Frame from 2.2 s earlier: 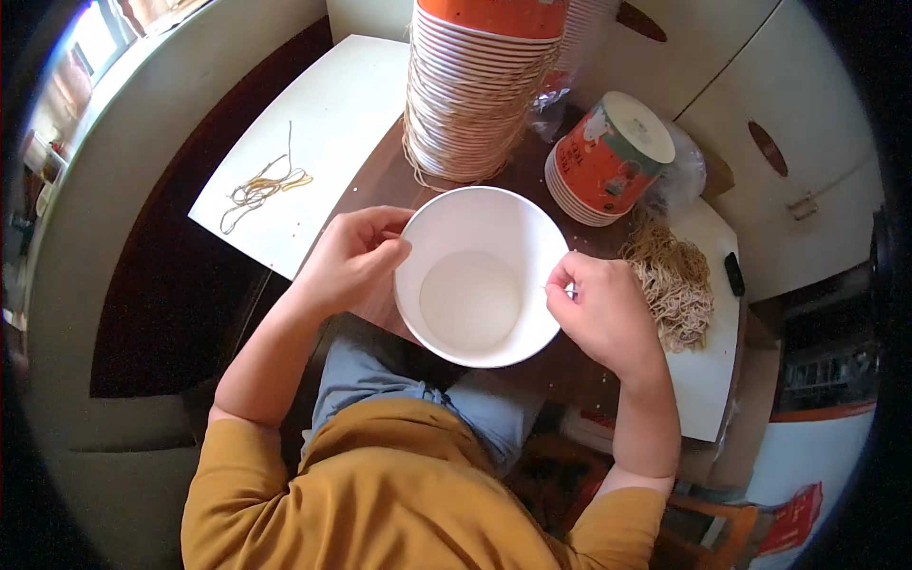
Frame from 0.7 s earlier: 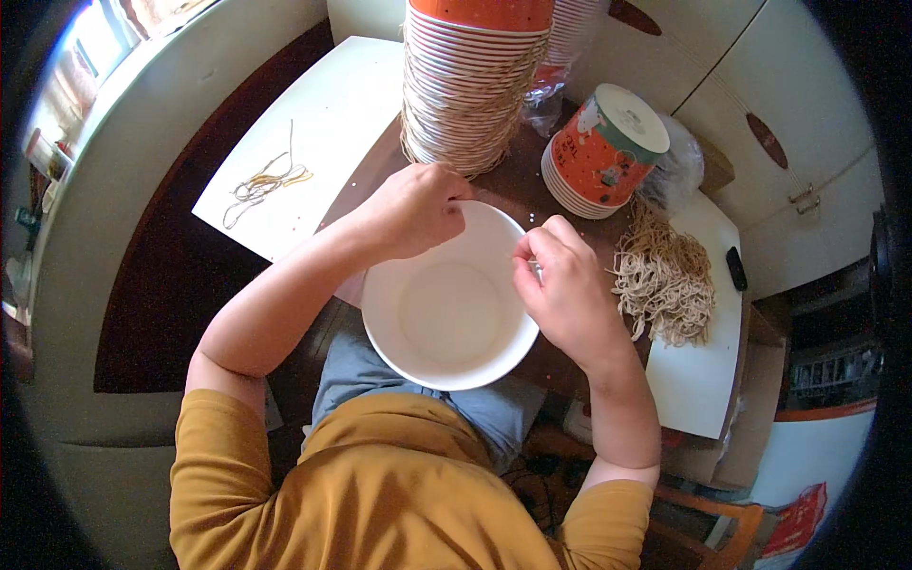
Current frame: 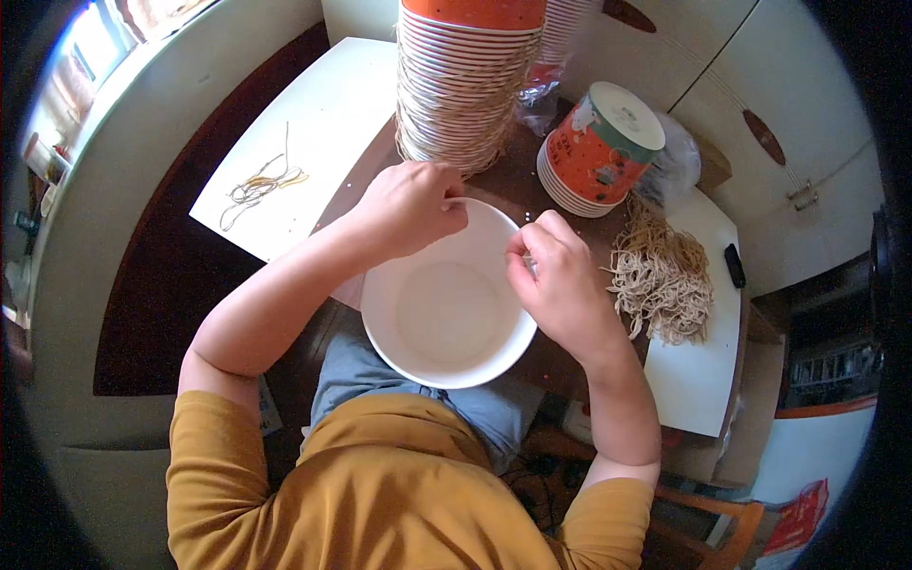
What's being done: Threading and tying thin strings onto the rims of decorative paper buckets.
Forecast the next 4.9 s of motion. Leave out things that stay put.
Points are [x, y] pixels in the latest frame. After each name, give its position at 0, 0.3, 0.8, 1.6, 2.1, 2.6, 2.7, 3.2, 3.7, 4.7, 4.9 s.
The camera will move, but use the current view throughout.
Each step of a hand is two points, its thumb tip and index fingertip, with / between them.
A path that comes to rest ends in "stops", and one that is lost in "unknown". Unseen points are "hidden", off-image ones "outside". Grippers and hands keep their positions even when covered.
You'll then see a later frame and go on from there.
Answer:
orange paper bucket with white inside: [450, 294] [450, 294] [452, 300] [508, 304] [509, 304] [508, 272] [509, 279] [462, 221] [470, 209] stops
thin beige string: [529, 262] [530, 262] [518, 251] [578, 262] [577, 261] [480, 272] [481, 277] [451, 284] [465, 311] [447, 341] [442, 331]
left hand: [457, 207]/[449, 201] [458, 212]/[460, 199] [445, 221]/[443, 213] [436, 245]/[448, 241] [436, 251]/[449, 238] [415, 261]/[415, 253] [413, 264]/[412, 257] [406, 301]/[415, 294] [440, 313]/[455, 291] [430, 314]/[439, 302] [431, 305]/[428, 295]
right hand: [514, 256]/[519, 253] [516, 257]/[522, 254] [513, 253]/[519, 248] [475, 249]/[477, 255] [465, 247]/[468, 255] [459, 346]/[501, 259] [458, 370]/[505, 265] [498, 301]/[499, 289] [429, 332]/[430, 313] [471, 302]/[462, 274] [461, 318]/[456, 300]

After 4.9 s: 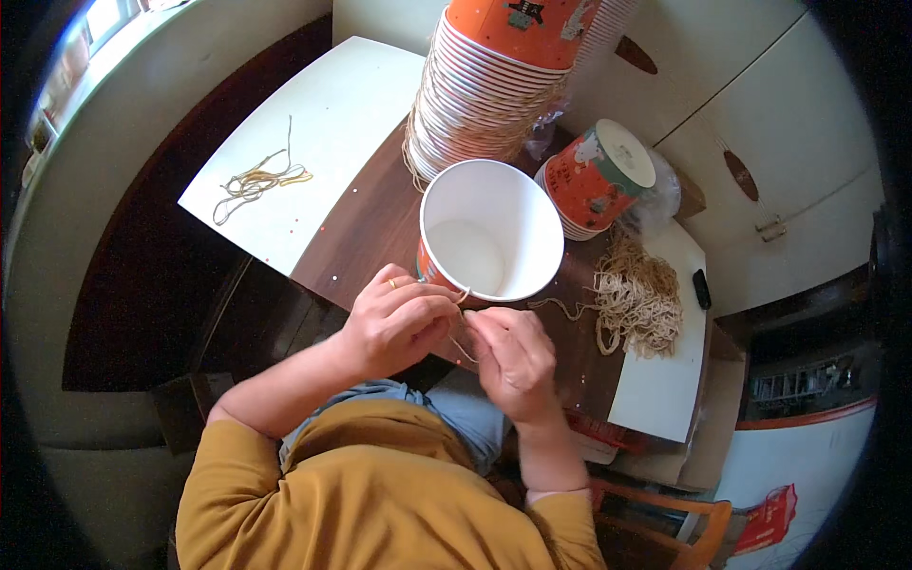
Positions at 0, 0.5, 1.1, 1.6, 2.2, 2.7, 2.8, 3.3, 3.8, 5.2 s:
orange paper bucket with white inside: [489, 234] [457, 208] [476, 221] [475, 222] [429, 202] [453, 195] [453, 197] [466, 223] [449, 244] [451, 253]
thin beige string: [460, 342] [441, 293] [437, 282] [434, 284] [418, 303] [428, 280] [422, 284] [473, 307] [441, 273] [459, 270]
left hand: [448, 317]/[451, 308] [432, 293]/[430, 286] [423, 295]/[422, 280] [423, 301]/[428, 286] [427, 291]/[424, 299] [422, 290]/[425, 276] [421, 291]/[420, 279] [360, 256]/[365, 254] [351, 213]/[369, 214] [360, 211]/[378, 204]
right hand: [476, 330]/[476, 313] [446, 305]/[437, 281] [449, 289]/[428, 272] [454, 288]/[426, 267] [452, 280]/[434, 283] [428, 281]/[439, 264] [419, 280]/[430, 270] [476, 303]/[479, 299] outside/[519, 468] [532, 305]/[531, 318]

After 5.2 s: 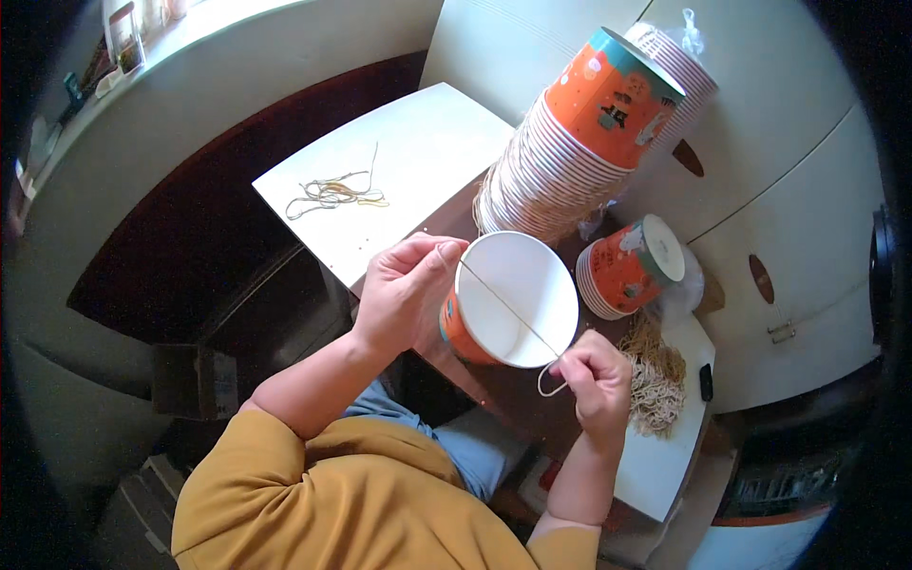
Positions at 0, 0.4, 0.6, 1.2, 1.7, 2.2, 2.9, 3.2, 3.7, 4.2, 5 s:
orange paper bucket with white inside: [510, 302] [512, 297] [514, 299] [514, 291] [514, 291] [514, 291] [485, 301] [478, 305] [525, 334] [522, 342] [526, 343]
thin beige string: [519, 316] [522, 325] [505, 328] [491, 312] [489, 314] [533, 348] [520, 365] [503, 387] [550, 291] [579, 333] [577, 336]
left hand: [452, 248]/[466, 246] [464, 259]/[472, 256] [470, 268]/[477, 264] [490, 307]/[491, 273] [480, 312]/[475, 306] [466, 375]/[465, 363] [475, 237]/[472, 229] [473, 237]/[464, 232] [482, 306]/[486, 283] [465, 296]/[473, 289] [465, 301]/[478, 290]
right hand: [567, 358]/[563, 370] [567, 371]/[573, 373] [563, 370]/[572, 356] [502, 296]/[506, 287] [484, 328]/[490, 313] [482, 374]/[487, 363] [543, 291]/[547, 291] [540, 301]/[542, 300] [550, 290]/[553, 286] [493, 309]/[491, 310] [487, 300]/[485, 305]

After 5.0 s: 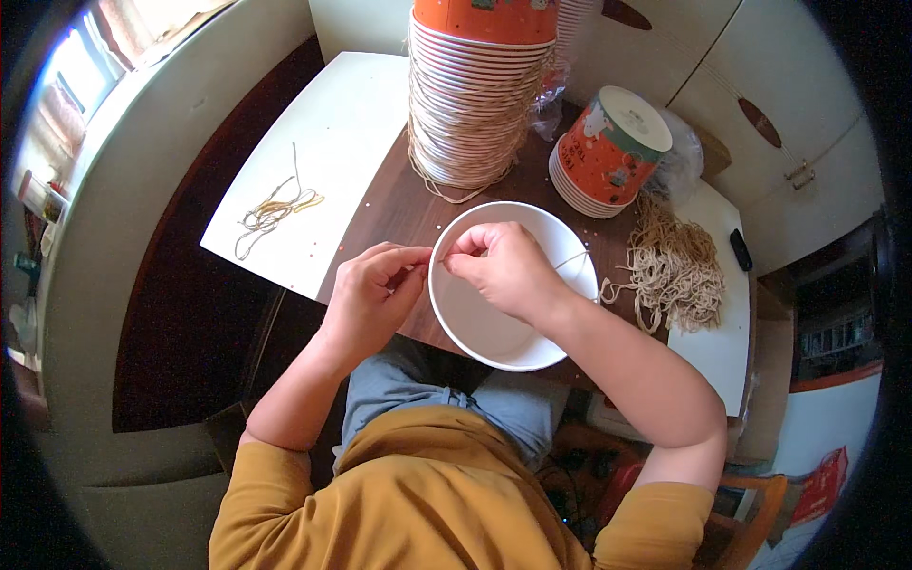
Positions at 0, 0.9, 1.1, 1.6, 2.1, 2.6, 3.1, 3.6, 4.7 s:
orange paper bucket with white inside: [510, 289] [506, 277] [492, 258] [492, 272] [482, 256] [495, 268] [488, 237] [391, 214] [448, 212]
thin beige string: [567, 261] [446, 310] [535, 235] [445, 296] [467, 238] [436, 296] [461, 251] [345, 207] [413, 210]
left hand: [421, 272]/[432, 253] [406, 321]/[406, 316] [406, 334]/[415, 328] [444, 305]/[456, 287] [419, 282]/[429, 283] [431, 324]/[435, 310] [442, 316]/[435, 314] [405, 290]/[405, 286] [415, 302]/[424, 284]
right hand: [449, 259]/[451, 264] [478, 367]/[475, 324] [497, 341]/[499, 324] [433, 266]/[442, 255] [453, 300]/[451, 282] [439, 349]/[452, 349] [469, 318]/[473, 313] [428, 292]/[416, 284] [442, 291]/[432, 282]

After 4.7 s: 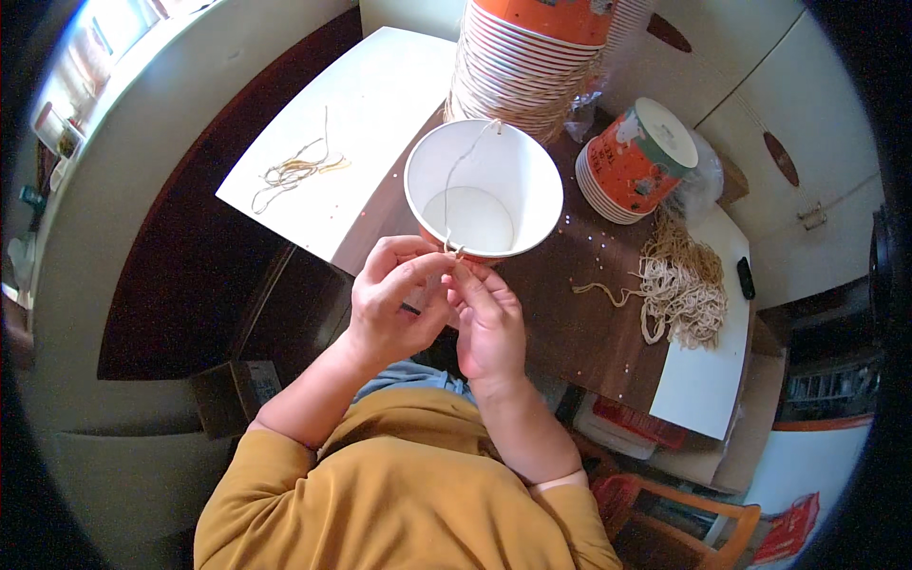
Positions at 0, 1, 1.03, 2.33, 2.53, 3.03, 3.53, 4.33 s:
thin beige string: [449, 182] [478, 183] [479, 183] [480, 174] [481, 174] [476, 173] stops
left hand: [438, 275]/[453, 256] [450, 285]/[463, 269] [452, 285]/[466, 269] [459, 267]/[487, 246] [463, 268]/[489, 247] [461, 262]/[479, 242] [461, 273]/[484, 254] [460, 264]/[477, 247]
right hand: [465, 268]/[455, 257] [496, 263]/[481, 260] [494, 263]/[481, 258] [501, 264]/[484, 260] [506, 264]/[486, 260] [508, 259]/[496, 260] [511, 264]/[497, 262] [506, 279]/[535, 259]

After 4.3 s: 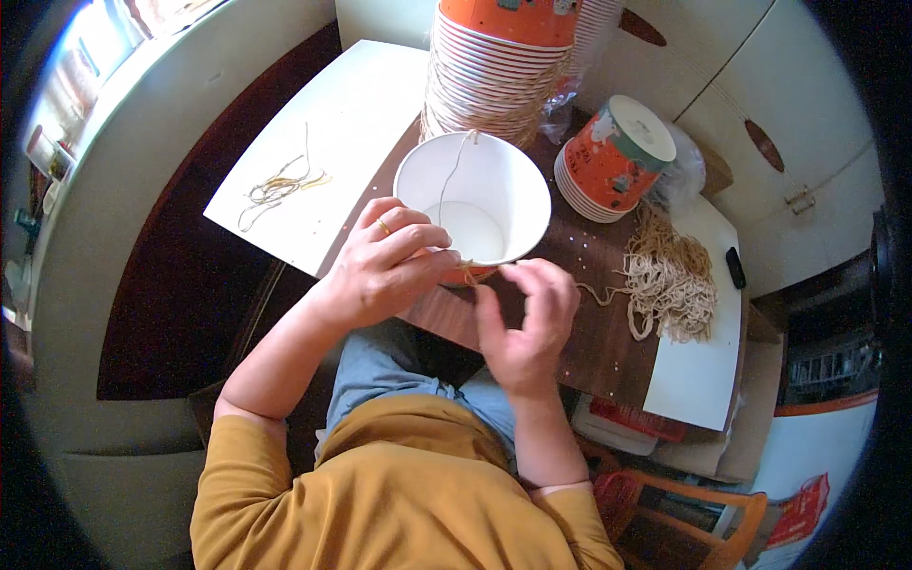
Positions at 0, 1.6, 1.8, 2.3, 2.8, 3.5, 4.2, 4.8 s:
orange paper bucket with white inside: [472, 204] [429, 213] [435, 215] [450, 210] [438, 229] [507, 90] outside outside
thin beige string: [445, 188] [415, 176] [427, 181] [437, 180] [413, 190] [463, 324] [542, 13] [559, 75]
left hand: [437, 273]/[452, 255] [452, 273]/[448, 261] [454, 271]/[450, 259] [441, 243]/[437, 238] [416, 305]/[419, 304] [431, 181]/[424, 41] outside [482, 53]/[444, 3]
right hand: [483, 285]/[511, 264] [445, 293]/[451, 271] [444, 289]/[454, 273] [452, 290]/[465, 281] [512, 221]/[510, 215] [555, 193]/[525, 151] unknown

